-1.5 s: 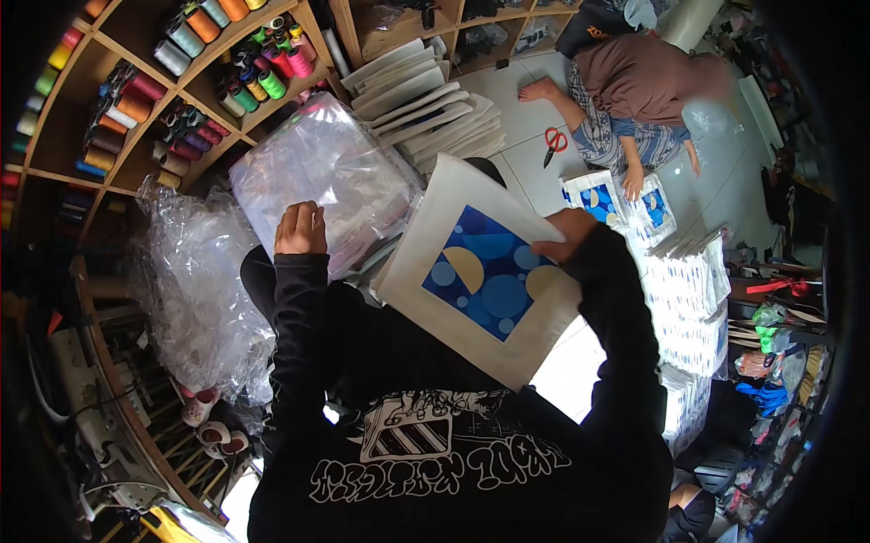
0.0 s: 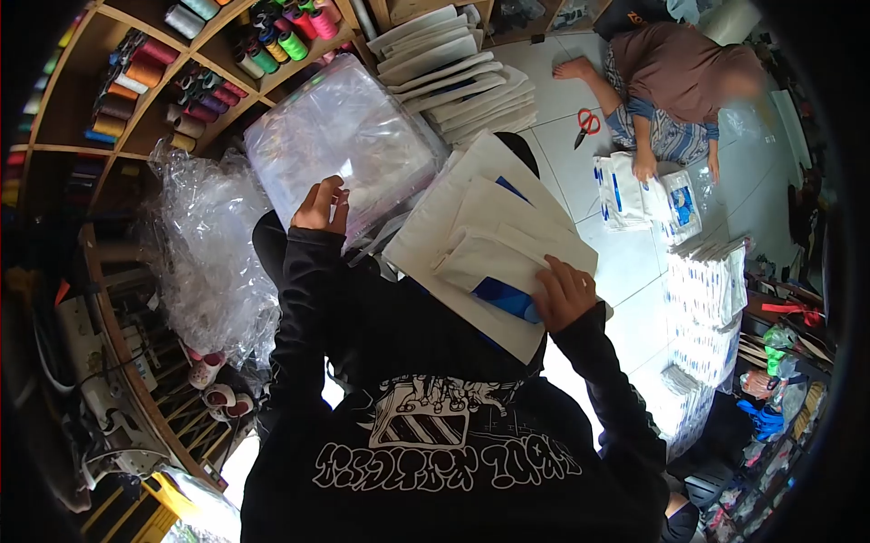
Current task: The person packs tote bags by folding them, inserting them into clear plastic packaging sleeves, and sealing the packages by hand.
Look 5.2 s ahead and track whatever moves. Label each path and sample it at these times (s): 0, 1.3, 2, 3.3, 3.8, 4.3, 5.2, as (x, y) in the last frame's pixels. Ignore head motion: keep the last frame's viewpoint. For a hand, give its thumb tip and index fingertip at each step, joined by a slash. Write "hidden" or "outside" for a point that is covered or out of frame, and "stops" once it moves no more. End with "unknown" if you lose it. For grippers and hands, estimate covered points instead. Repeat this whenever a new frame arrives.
cream tote bag with blue circle print: (506, 261) (494, 241) (491, 225) (469, 239) (464, 236) (451, 257) (427, 224)
clear plastic packaging sleeve: (343, 152) (343, 152) (319, 151) (306, 145) (303, 153) (313, 143) (301, 130)
left hand: (343, 197)/(339, 183) (340, 213)/(354, 195) (315, 201)/(328, 157) (311, 195)/(316, 152) (307, 212)/(297, 142) (303, 212)/(311, 149) (283, 203)/(310, 152)
right hand: (538, 300)/(544, 277) (527, 293)/(531, 259) (537, 209)/(531, 185) (483, 202)/(458, 204) (471, 200)/(449, 207) (461, 216)/(440, 222) (445, 180)/(435, 183)

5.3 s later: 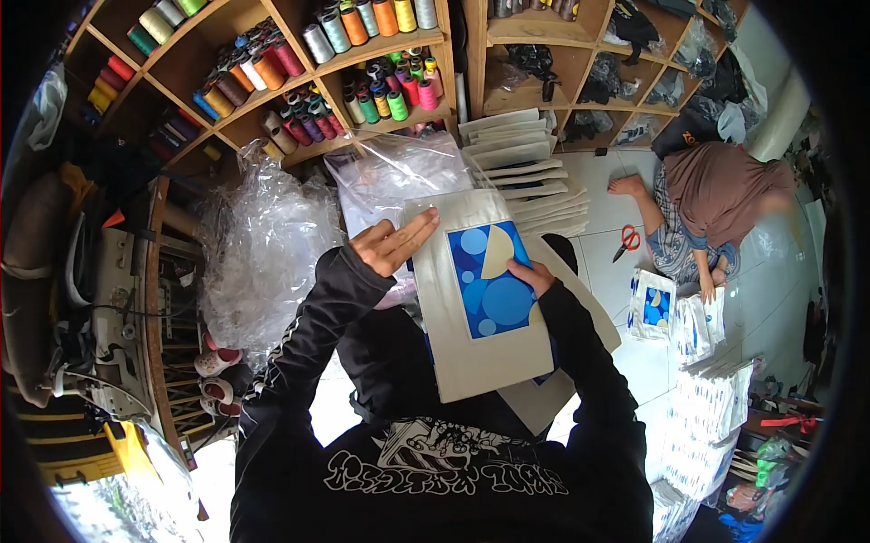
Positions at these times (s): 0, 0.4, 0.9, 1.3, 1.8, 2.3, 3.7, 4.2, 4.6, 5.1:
cream tote bag with blue circle print: (483, 293) (485, 289) (496, 293) (501, 293) (488, 298) (476, 306) (528, 302) (478, 326) (475, 352) (493, 360)
clear plastic packaging sleeve: (411, 187) (413, 185) (397, 164) (392, 164) (378, 203) (384, 209) (402, 220) (386, 220) stops
left hand: (391, 244)/(429, 216) (401, 264)/(433, 248) (395, 251)/(381, 235) (407, 244)/(383, 223) (350, 250)/(371, 247) (376, 245)/(398, 223) (369, 270)/(346, 245) (431, 324)/(432, 280) (479, 347)/(481, 300) (483, 359)/(485, 314)
right hand: (509, 261)/(497, 262) (514, 259)/(497, 265) (522, 267)/(502, 266) (527, 265)/(506, 261) (523, 269)/(504, 262) (509, 279)/(495, 270) (571, 308)/(556, 283) (596, 322)/(544, 276) (541, 316)/(514, 284) (560, 350)/(522, 310)

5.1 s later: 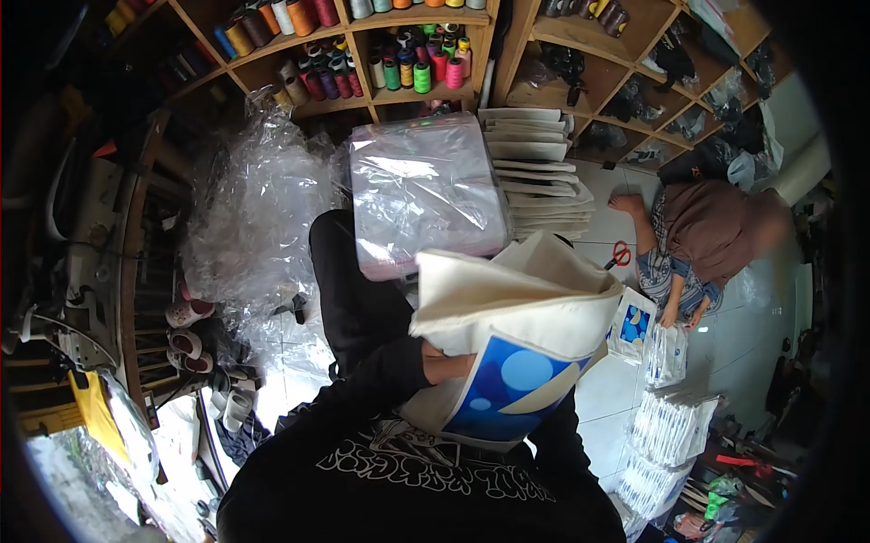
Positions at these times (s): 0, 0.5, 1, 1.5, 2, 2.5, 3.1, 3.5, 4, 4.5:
cream tote bag with blue circle print: (506, 353) (507, 338) (597, 333) (484, 307) (523, 274) (502, 270) (507, 257) (504, 253) (516, 247) (537, 239)
clear plastic packaging sleeve: (426, 193) (426, 193) (426, 193) (422, 188) (412, 188) (418, 185) (446, 143) (453, 124) (493, 111) (509, 112)
left hand: (497, 351)/(504, 305) (497, 335)/(476, 291) (422, 226)/(404, 197) (415, 195)/(405, 192) (420, 210)/(409, 200) (434, 202)/(428, 195) (478, 264)/(471, 256) (414, 214)/(383, 183) (411, 190)/(402, 175) (427, 238)/(430, 224)
right hand: (575, 353)/(536, 306) (506, 393)/(551, 334) (615, 370)/(650, 329) (546, 320)/(535, 281) (551, 274)/(542, 231) (528, 273)/(533, 234) (524, 266)/(539, 235) (532, 266)/(553, 234) (545, 265)/(566, 234) (561, 259)/(585, 235)

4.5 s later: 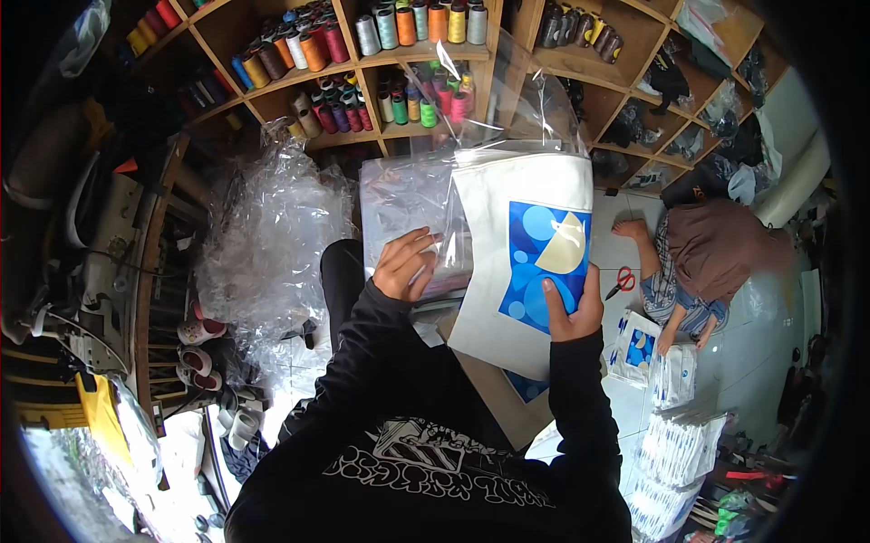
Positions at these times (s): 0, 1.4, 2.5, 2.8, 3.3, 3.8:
cream tote bag with blue circle print: (527, 265) (537, 328) (540, 343) (542, 342) (547, 343) (549, 343)
clear plastic packaging sleeve: (496, 149) (583, 230) (597, 257) (600, 257) (603, 258) (590, 265)
left hand: (429, 265)/(431, 253) (476, 308)/(502, 247) (475, 262)/(482, 251) (477, 264)/(474, 253) (484, 265)/(470, 256) (480, 269)/(467, 245)
right hand: (550, 281)/(573, 259) (594, 337)/(592, 321) (592, 374)/(598, 355) (601, 370)/(605, 353) stops

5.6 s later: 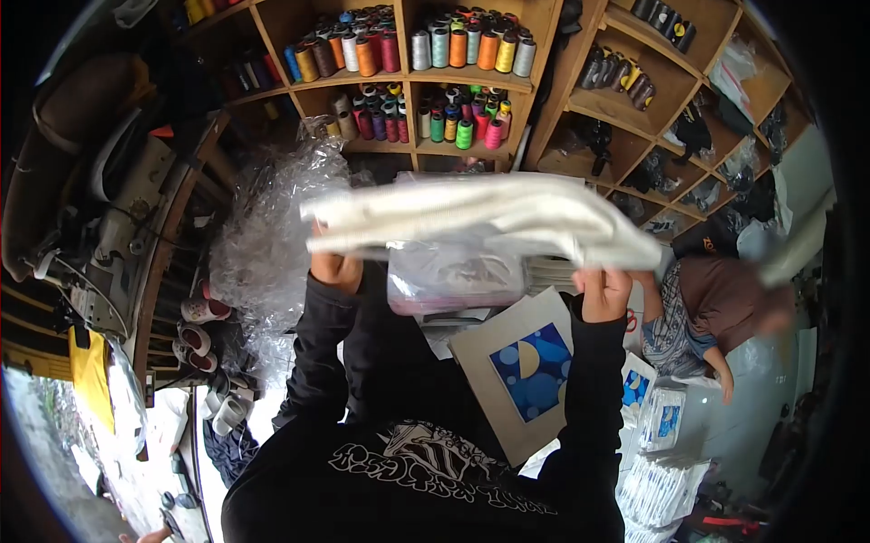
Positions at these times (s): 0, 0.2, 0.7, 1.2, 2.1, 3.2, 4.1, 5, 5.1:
cream tote bag with blue circle print: (478, 220) (477, 220) (476, 257) (476, 251) (484, 246) (433, 246) (480, 162) (474, 210) (473, 210)
clear plastic packaging sleeve: (478, 227) (474, 230) (479, 268) (473, 257) (488, 245) (440, 241) (481, 170) (473, 219) (471, 220)
left hand: (366, 234)/(366, 213) (361, 224)/(367, 221) (379, 225)/(384, 221) (364, 226)/(370, 220) (312, 211)/(322, 196) (271, 216)/(287, 205) (377, 195)/(379, 187) (457, 257)/(460, 234) (469, 267)/(469, 252)
right hand: (585, 259)/(587, 238) (597, 252)/(598, 244) (576, 256)/(575, 253) (594, 292)/(593, 290) (646, 292)/(646, 291) (605, 274)/(611, 273) (557, 234)/(559, 230) (499, 255)/(503, 241) (526, 270)/(531, 262)

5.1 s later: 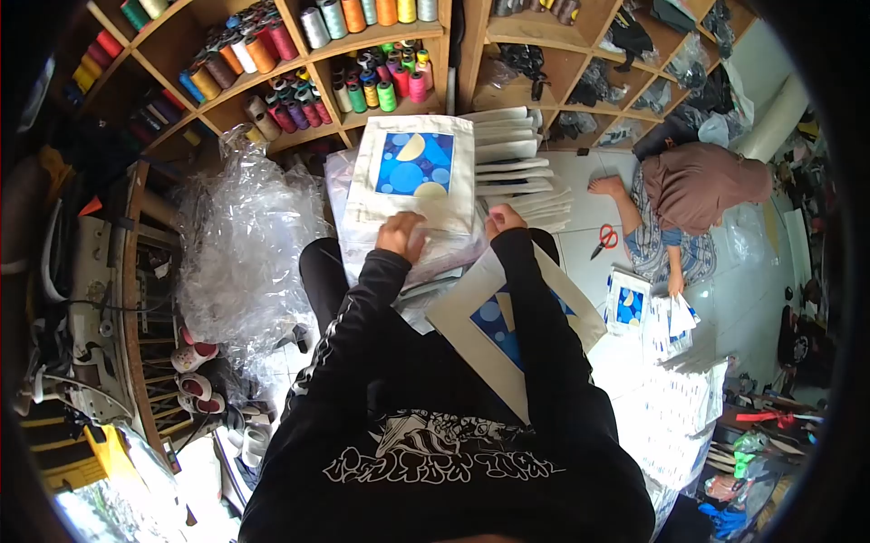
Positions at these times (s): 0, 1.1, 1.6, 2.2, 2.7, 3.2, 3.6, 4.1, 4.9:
left hand: (423, 234)/(418, 218) (458, 258)/(467, 252) (464, 253)/(467, 246) (470, 253)/(468, 248) (472, 254)/(469, 248) (469, 250)/(470, 244) (467, 255)/(465, 250) (470, 253)/(471, 244) (470, 250)/(470, 243)
right hand: (485, 219)/(488, 209) (473, 256)/(469, 251) stops

